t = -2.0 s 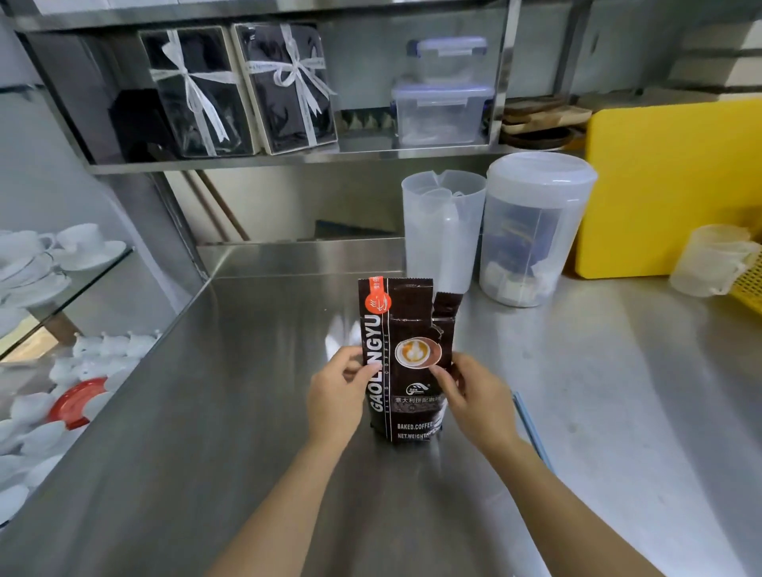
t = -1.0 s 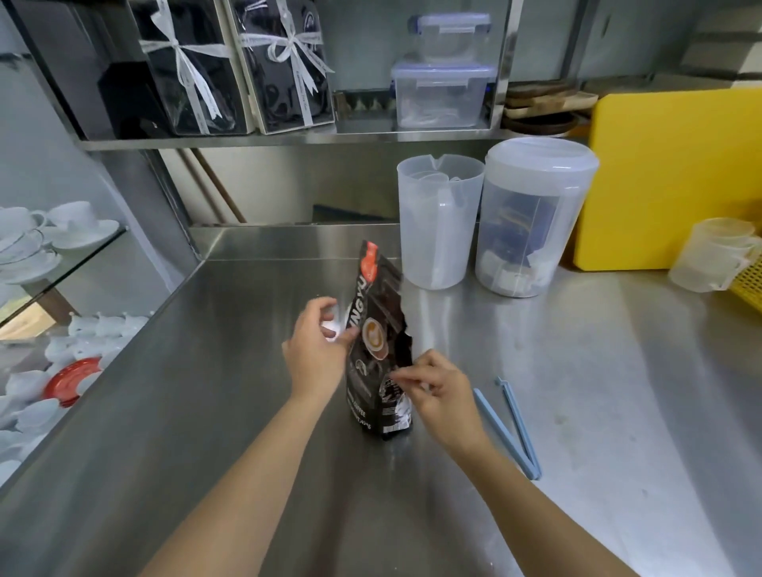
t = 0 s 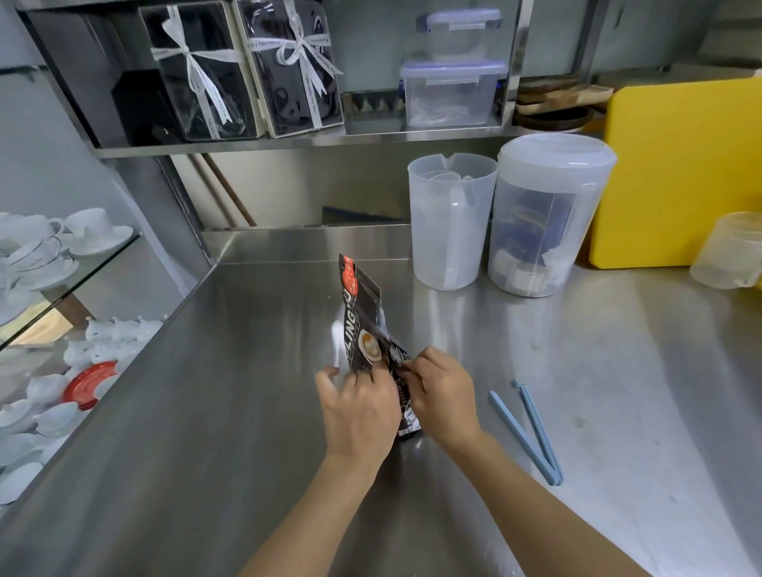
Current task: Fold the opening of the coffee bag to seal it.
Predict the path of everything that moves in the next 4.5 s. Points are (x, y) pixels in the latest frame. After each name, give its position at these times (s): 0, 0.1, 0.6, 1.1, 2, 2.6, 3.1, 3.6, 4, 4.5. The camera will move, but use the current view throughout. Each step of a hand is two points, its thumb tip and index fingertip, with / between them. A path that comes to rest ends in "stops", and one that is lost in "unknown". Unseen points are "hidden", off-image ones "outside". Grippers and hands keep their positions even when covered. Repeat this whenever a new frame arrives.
dark brown coffee bag: (374, 349) (372, 347) (378, 344) (394, 350) (399, 335) (416, 332) (407, 328) (404, 335) (405, 330) (399, 334)
left hand: (371, 376)/(377, 389) (372, 375)/(375, 390) (390, 369)/(377, 402) (347, 350)/(350, 322) (389, 346)/(379, 363) (400, 339)/(392, 358) (380, 336)/(385, 331) (360, 307)/(374, 299) (373, 301)/(370, 297) (368, 299)/(362, 302)
right hand: (404, 364)/(402, 371) (401, 364)/(401, 364) (411, 367)/(410, 376) (432, 352)/(432, 349) (411, 341)/(426, 355) (429, 337)/(440, 359) (468, 325)/(471, 324) (442, 318)/(443, 309) (435, 303)/(448, 313) (430, 308)/(443, 323)

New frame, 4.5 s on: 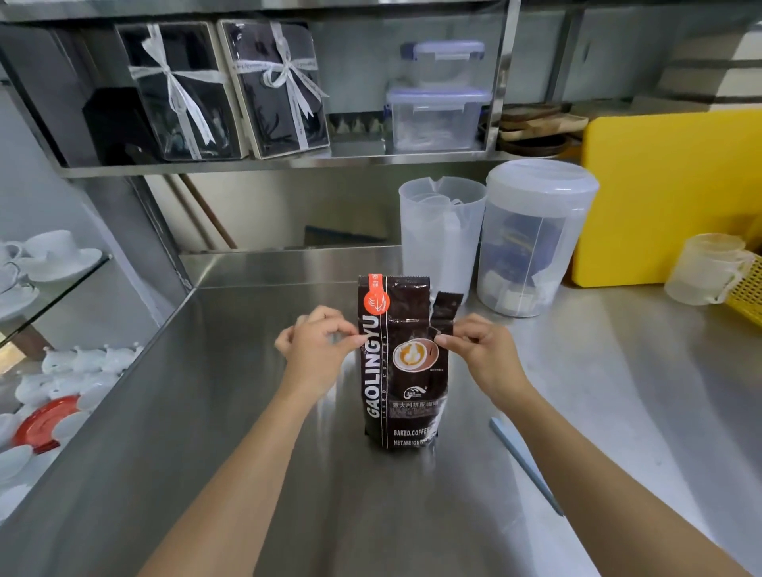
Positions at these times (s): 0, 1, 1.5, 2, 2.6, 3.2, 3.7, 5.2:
dark brown coffee bag: (405, 364) (406, 385) (406, 386) (405, 388) (409, 393) (410, 391) (401, 387) (409, 392)
left hand: (371, 328)/(365, 332) (359, 322)/(381, 330) (393, 327)/(394, 320) (410, 322)/(419, 320) (412, 329)/(413, 333) (411, 321)/(403, 329) (371, 324)/(366, 338) (439, 323)/(441, 322)
right hand: (434, 336)/(448, 351) (452, 335)/(436, 325) (438, 333)/(430, 314) (430, 335)/(427, 329) (437, 336)/(436, 337) (437, 334)/(439, 338) (425, 329)/(424, 330) (438, 335)/(437, 335)

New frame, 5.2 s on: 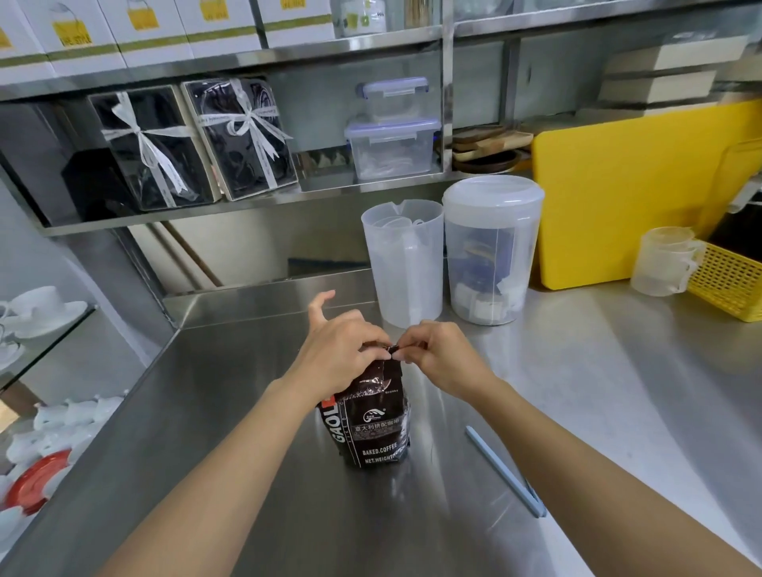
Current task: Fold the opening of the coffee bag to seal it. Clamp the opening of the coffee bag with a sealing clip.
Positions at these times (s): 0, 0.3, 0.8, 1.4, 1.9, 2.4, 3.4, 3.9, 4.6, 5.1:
light blue sealing clip: (507, 471) (507, 471) (512, 468) (461, 386) (413, 368) (406, 357) (374, 365) (360, 357) (382, 357) (355, 351)
left hand: (391, 339)/(395, 337) (390, 337)/(391, 339) (389, 334)/(391, 338) (388, 341)/(390, 342) (386, 336)/(389, 340) (367, 341)/(370, 338) (378, 343)/(377, 343) (386, 338)/(386, 347) stops
right hand: (393, 350)/(393, 351) (393, 360)/(400, 344) (491, 482)/(509, 449) (469, 406)/(472, 401) (423, 378)/(421, 368) (422, 361)/(413, 340) (379, 369)/(374, 331) (376, 364)/(374, 313) (391, 364)/(383, 350) (371, 361)/(379, 356)

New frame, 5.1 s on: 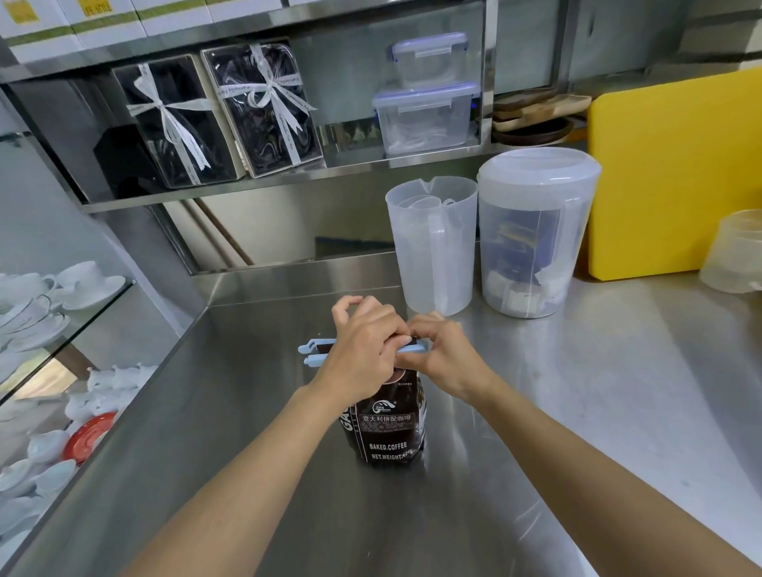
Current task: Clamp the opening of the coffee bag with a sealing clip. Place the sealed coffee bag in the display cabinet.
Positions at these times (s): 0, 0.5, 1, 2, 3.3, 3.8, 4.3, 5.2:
dark brown coffee bag: (385, 407) (381, 400) (372, 403) (371, 408) (365, 407) (375, 399) (377, 400) (213, 459)
light blue sealing clip: (363, 351) (371, 349) (357, 352) (344, 357) (348, 353) (365, 347) (367, 350) (172, 388)
left hand: (399, 331)/(403, 343) (348, 363)/(333, 326) (334, 357)/(322, 349) (333, 361)/(320, 355) (317, 359)/(308, 378) (353, 390)/(319, 350) (372, 422)/(353, 406) (206, 491)/(174, 474)
right hand: (384, 359)/(392, 355) (390, 353)/(396, 341) (385, 349)/(386, 335) (340, 363)/(349, 341) (329, 366)/(335, 315) (392, 376)/(400, 344) (401, 384)/(414, 387) (233, 512)/(251, 413)

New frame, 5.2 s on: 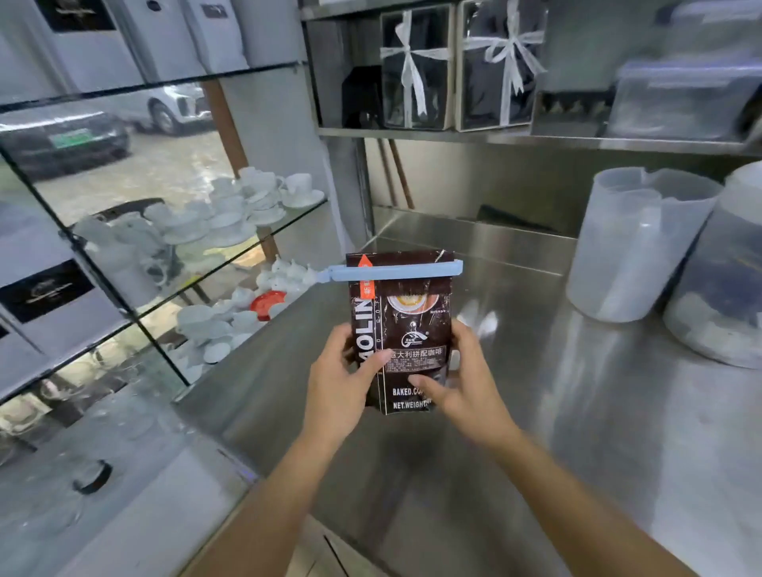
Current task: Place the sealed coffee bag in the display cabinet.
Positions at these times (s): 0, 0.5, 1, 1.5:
dark brown coffee bag: (401, 332) outside hidden hidden
light blue sealing clip: (392, 271) outside hidden hidden
left hand: (390, 351)/(376, 329) outside unknown
right hand: (406, 372)/(433, 314) outside unknown

